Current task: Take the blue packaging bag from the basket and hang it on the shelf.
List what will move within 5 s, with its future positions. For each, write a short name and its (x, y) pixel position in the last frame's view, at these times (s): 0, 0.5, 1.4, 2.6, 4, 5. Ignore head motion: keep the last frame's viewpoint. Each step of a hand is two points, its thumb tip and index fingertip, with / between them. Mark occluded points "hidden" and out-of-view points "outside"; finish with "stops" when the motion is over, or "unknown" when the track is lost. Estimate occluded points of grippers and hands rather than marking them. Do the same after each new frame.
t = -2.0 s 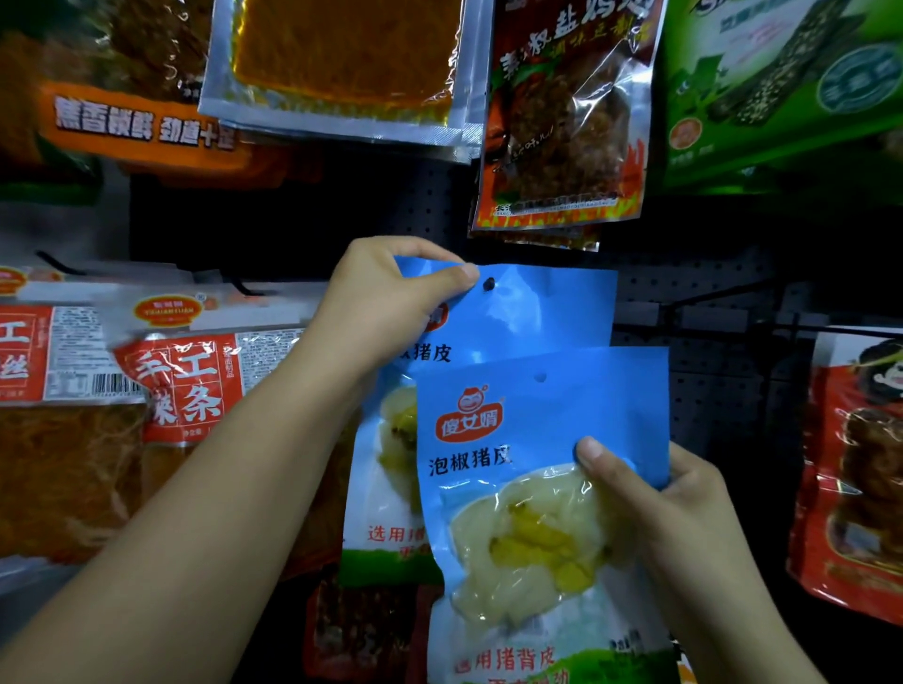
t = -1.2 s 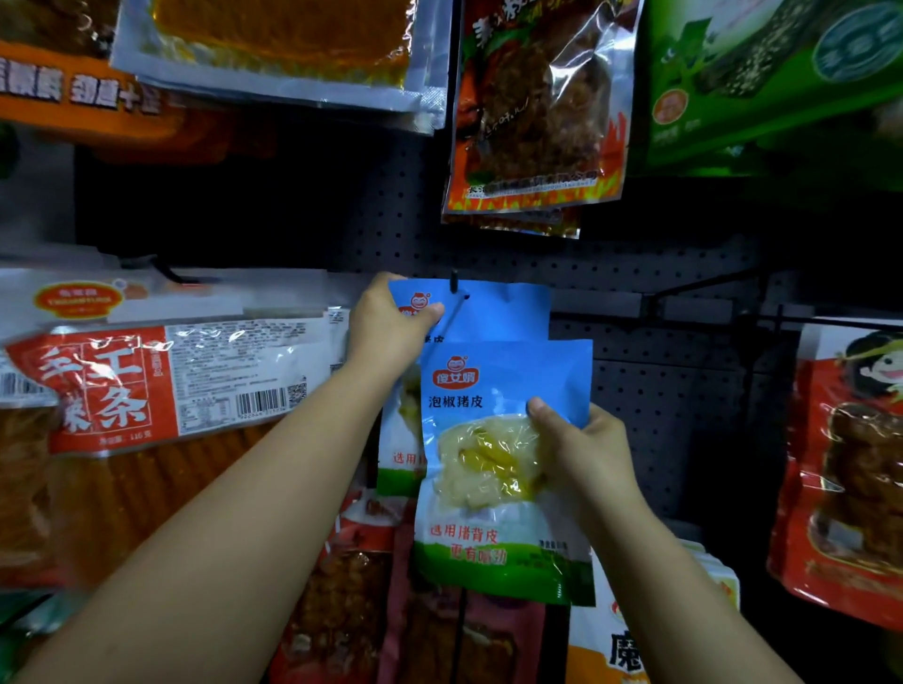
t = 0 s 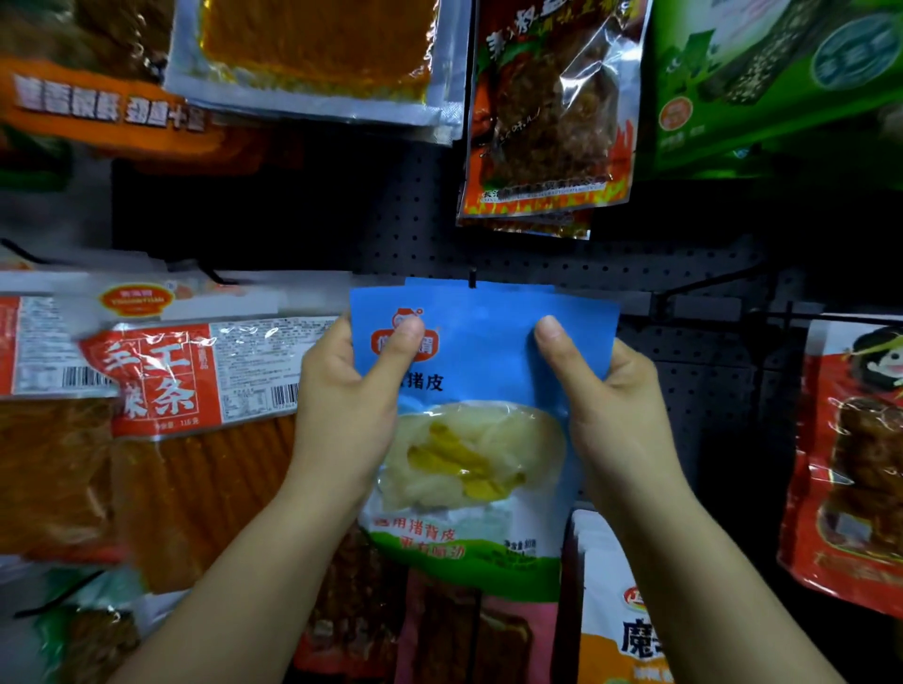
blue pork skin snack bag: (477, 437) (464, 404) (477, 391) (482, 381) hidden hidden
left hand: (415, 317)/(422, 317) (406, 268)/(418, 271) (435, 316)/(428, 318) (446, 441)/(413, 403) unknown
right hand: (546, 325)/(518, 332) (521, 273)/(509, 300) (531, 307)/(546, 350) (512, 452)/(518, 474) unknown

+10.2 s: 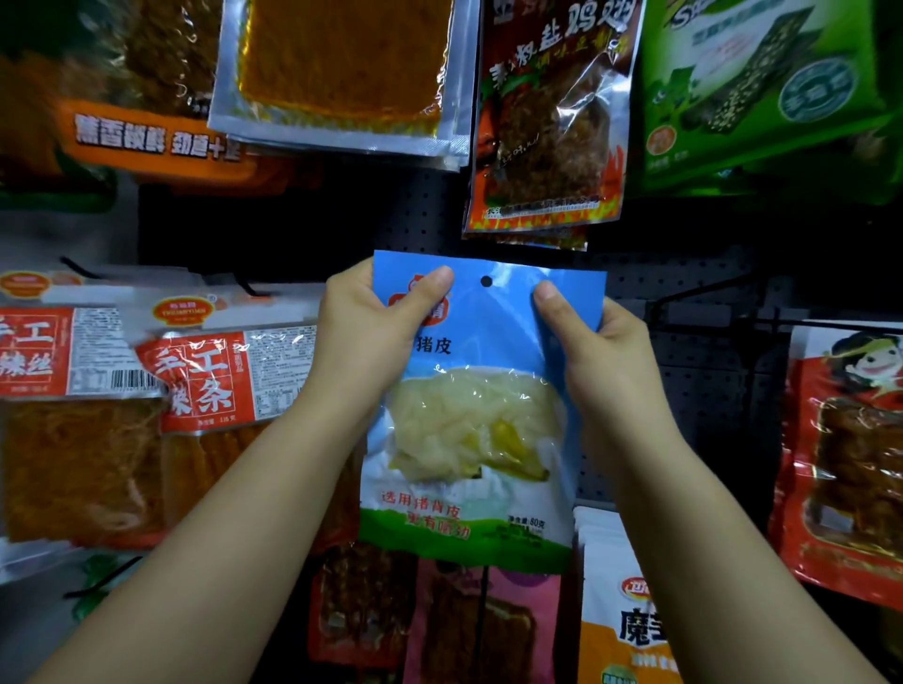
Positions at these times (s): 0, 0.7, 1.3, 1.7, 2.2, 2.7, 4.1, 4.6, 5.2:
blue pork skin snack bag: (477, 412) (471, 397) (479, 389) (483, 388) (487, 386) (487, 394) stops
left hand: (445, 264)/(444, 273) (438, 328)/(433, 320) (443, 328)/(424, 316) (471, 401)/(416, 340) (461, 439)/(429, 375) (458, 634)/(459, 606) outside outside outside
right hand: (540, 284)/(523, 298) (530, 313)/(519, 333) (535, 325)/(552, 356) (525, 401)/(536, 379) (525, 448)/(525, 450) (599, 658)/(600, 639) unknown

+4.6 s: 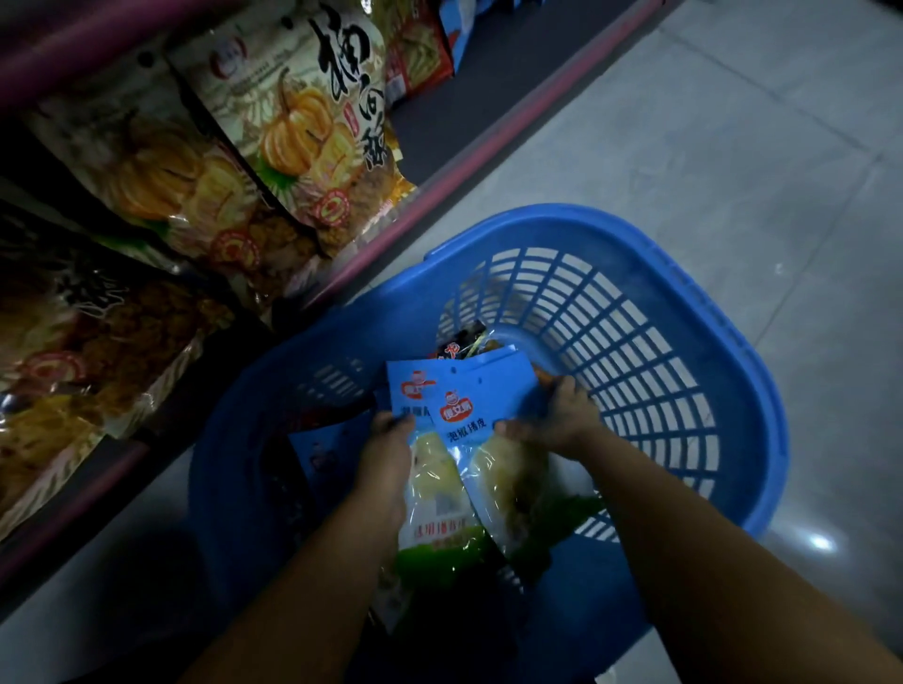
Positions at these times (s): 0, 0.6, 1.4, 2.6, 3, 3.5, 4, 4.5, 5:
blue pork skin snack bag: (433, 472) (168, 472) hidden hidden hidden hidden hidden hidden hidden
blue pork skin snack bag: (511, 458) (581, 366) hidden hidden hidden hidden hidden hidden hidden
left hand: (411, 418)/(417, 423) (195, 364)/(194, 370) unknown
right hand: (495, 425)/(552, 379) (600, 242)/(603, 209) unknown

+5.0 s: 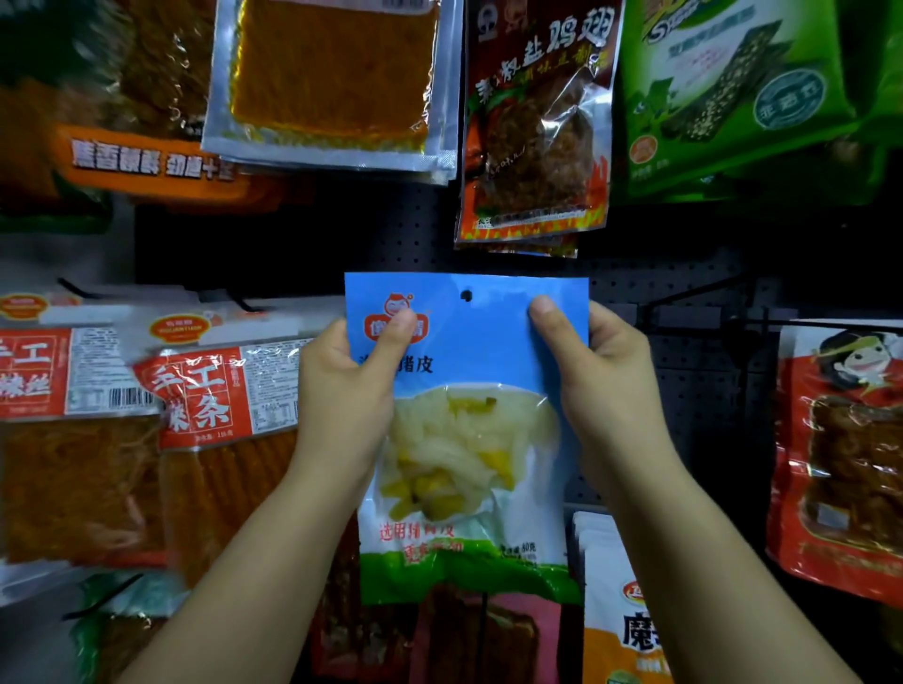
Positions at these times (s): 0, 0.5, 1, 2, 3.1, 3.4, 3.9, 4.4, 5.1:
blue pork skin snack bag: (468, 440) (466, 447) (470, 416) (474, 396) hidden hidden hidden hidden hidden
left hand: (406, 310)/(412, 313) (417, 321)/(422, 331) (432, 356)/(430, 354) (459, 429)/(410, 389) outside unknown
right hand: (536, 300)/(515, 311) (530, 313)/(512, 340) (525, 311)/(551, 358) (514, 442)/(533, 414) unknown

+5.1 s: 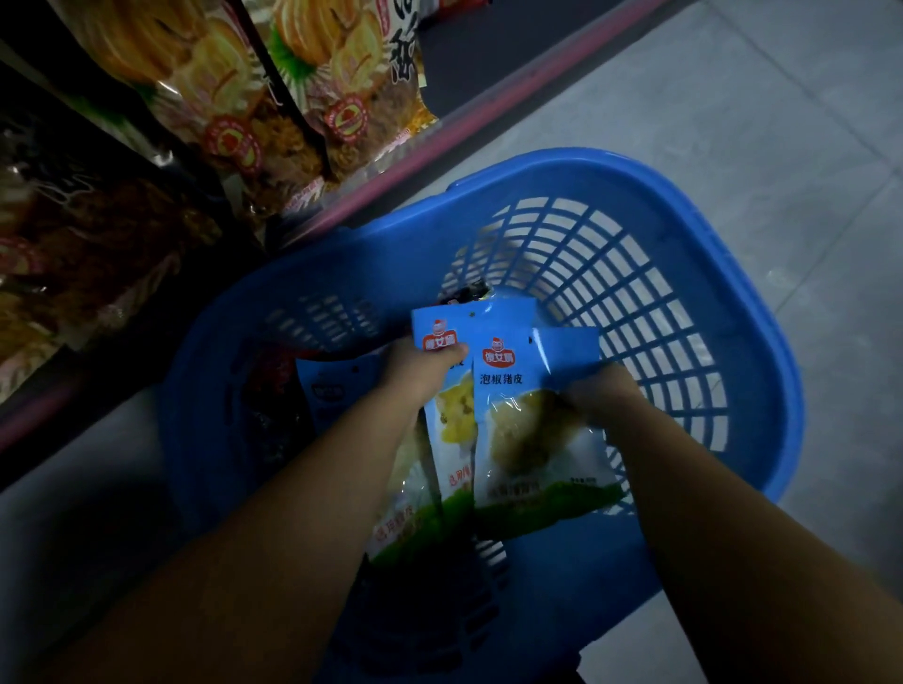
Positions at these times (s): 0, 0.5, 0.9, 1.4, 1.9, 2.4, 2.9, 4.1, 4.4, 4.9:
blue pork skin snack bag: (454, 402) outside hidden hidden hidden hidden hidden hidden hidden hidden
blue pork skin snack bag: (543, 430) (560, 393) hidden hidden hidden hidden hidden hidden hidden hidden
right hand: (554, 384)/(566, 381) (689, 181)/(589, 190) unknown

